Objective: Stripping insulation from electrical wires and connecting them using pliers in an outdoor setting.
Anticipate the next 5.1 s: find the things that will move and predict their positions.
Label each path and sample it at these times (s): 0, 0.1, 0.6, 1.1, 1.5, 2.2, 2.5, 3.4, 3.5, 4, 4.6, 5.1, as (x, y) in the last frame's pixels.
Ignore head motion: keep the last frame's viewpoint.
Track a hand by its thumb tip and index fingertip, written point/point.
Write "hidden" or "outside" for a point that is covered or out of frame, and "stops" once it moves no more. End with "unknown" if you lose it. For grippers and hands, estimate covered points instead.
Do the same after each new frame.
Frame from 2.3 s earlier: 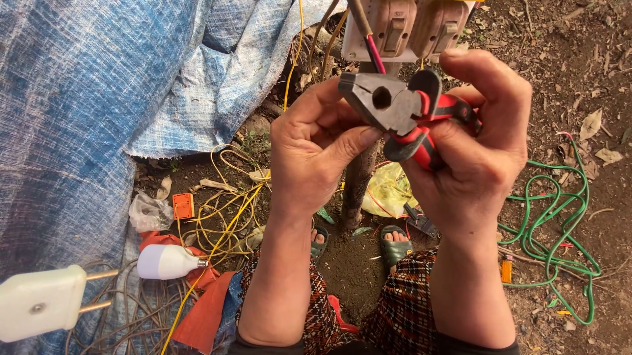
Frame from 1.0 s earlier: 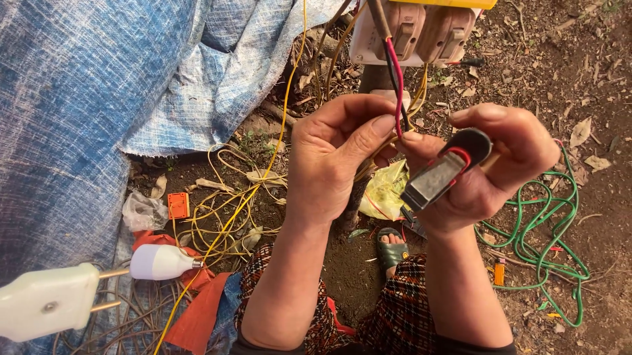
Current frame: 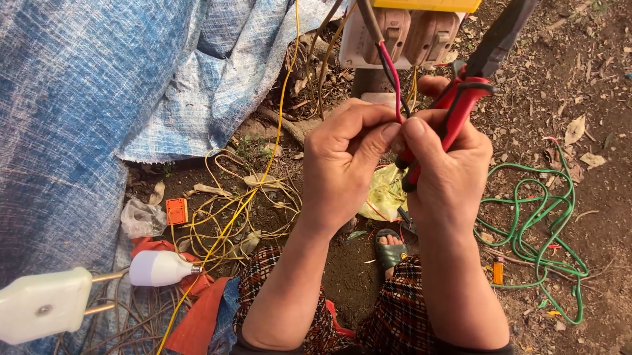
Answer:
red-handled pliers: (472, 81) (466, 83) (489, 100) (435, 127) (397, 141) (395, 143) (390, 139) (396, 139) (397, 139) (398, 138) (451, 128) (536, 100)
cable with red and black wires: (389, 67) (388, 65) (394, 74) (313, 62) (293, 58) (293, 54) (288, 54) (290, 52) (289, 50) (299, 56) (322, 63) (338, 68)
left hand: (399, 130)/(402, 122) (399, 127)/(398, 120) (403, 138)/(416, 115) (348, 112)/(349, 89) (332, 107)/(330, 83) (334, 106)/(328, 83) (330, 114)/(322, 85) (332, 111)/(327, 86) (330, 109)/(324, 84) (339, 110)/(335, 87) (332, 111)/(344, 100) (339, 119)/(349, 109)
right hand: (411, 127)/(409, 132) (406, 127)/(412, 112) (406, 147)/(418, 145) (401, 181)/(407, 143) (385, 196)/(389, 162) (394, 183)/(389, 152) (383, 183)/(384, 155) (387, 178)/(392, 150) (389, 174)/(395, 155) (404, 157)/(406, 151) (423, 174)/(423, 147) (484, 138)/(489, 114)

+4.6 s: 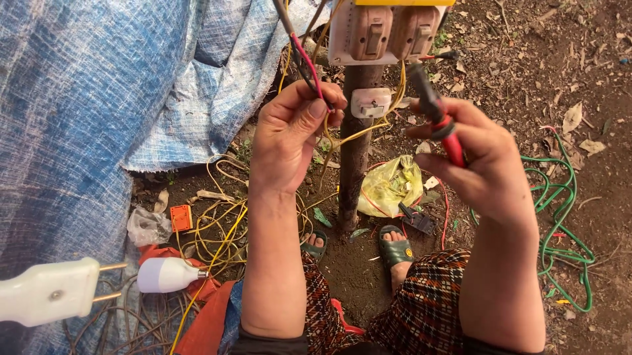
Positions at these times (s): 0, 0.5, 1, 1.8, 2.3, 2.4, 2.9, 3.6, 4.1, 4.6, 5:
red-handled pliers: (439, 118) (521, 86) (497, 131) (507, 175) (489, 206) (460, 195) (401, 184) (379, 195) (378, 194) (375, 198) (381, 197)
cable with red and black wires: (304, 59) (321, 64) (344, 65) stops
yellow electrical wire: (398, 97) (398, 97) (398, 97) (398, 97) (398, 97) (398, 97) (373, 127) (377, 134) (377, 130) stops
left hand: (321, 107)/(331, 95) (330, 115)/(339, 105) (311, 117)/(312, 106) (349, 280)/(346, 259) (370, 156)/(374, 136) (369, 145)/(373, 125) (350, 156)/(350, 152) (370, 167)/(360, 166) (367, 158)/(363, 162) stops
right hand: (416, 164)/(413, 138) (474, 126)/(477, 102) (483, 124)/(484, 117) (491, 166)/(497, 158) (444, 235)/(446, 206) (424, 222)/(427, 199) (386, 216)/(383, 196) (367, 220)/(361, 205) (367, 220)/(361, 206) (366, 226)/(359, 210) (369, 224)/(367, 206)

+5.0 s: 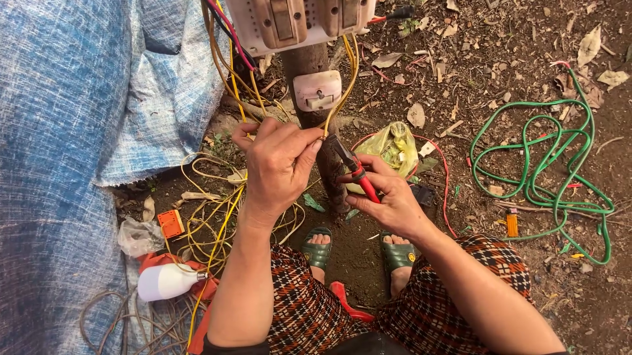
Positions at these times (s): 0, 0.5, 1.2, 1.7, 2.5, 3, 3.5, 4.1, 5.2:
red-handled pliers: (355, 170) (363, 165) (372, 161) (374, 159) (374, 159) (373, 158) (372, 161) (376, 164) (335, 161)
yellow electrical wire: (343, 97) (343, 96) (346, 91) (349, 88) (349, 89) (347, 87) (347, 84) (347, 83) (331, 82)
left hand: (321, 137)/(325, 135) (328, 133)/(333, 132) (328, 129)/(338, 127) (330, 128)/(342, 126) (333, 133)/(342, 127) (332, 127)/(346, 123) (337, 129)/(349, 124) (334, 125)/(339, 122) (305, 118)/(308, 113)
right hand: (345, 201)/(341, 181) (362, 176)/(370, 174) (371, 175)/(380, 176) (371, 181)/(384, 174) (379, 181)/(392, 174) (372, 185)/(386, 176) (359, 193)/(365, 180) (369, 199)/(368, 185) (329, 203)/(319, 173)

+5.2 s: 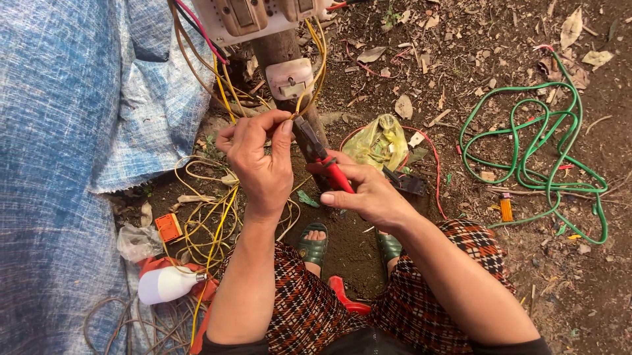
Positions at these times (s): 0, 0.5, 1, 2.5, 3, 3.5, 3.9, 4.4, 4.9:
red-handled pliers: (324, 158) (314, 153) (315, 153) (319, 157) (320, 166) (362, 146) (429, 109) (380, 179) (356, 176)
yellow electrical wire: (314, 81) (310, 83) (309, 84) (312, 91) (307, 85) (308, 82) (307, 82) (310, 81) (302, 76)
left hand: (289, 116)/(292, 112) (278, 118)/(282, 115) (277, 119)/(281, 117) (280, 122)/(282, 123) (265, 114)/(270, 108) (275, 109)/(275, 109) (292, 112)/(280, 113) (291, 118)/(279, 119) (285, 120)/(280, 122)
right hand: (320, 199)/(309, 170) (309, 190)/(298, 166) (315, 192)/(301, 170) (316, 194)/(306, 176) (325, 202)/(311, 185) (356, 181)/(344, 161) (408, 139)/(405, 123) (365, 193)/(373, 194) (343, 187)/(349, 185)

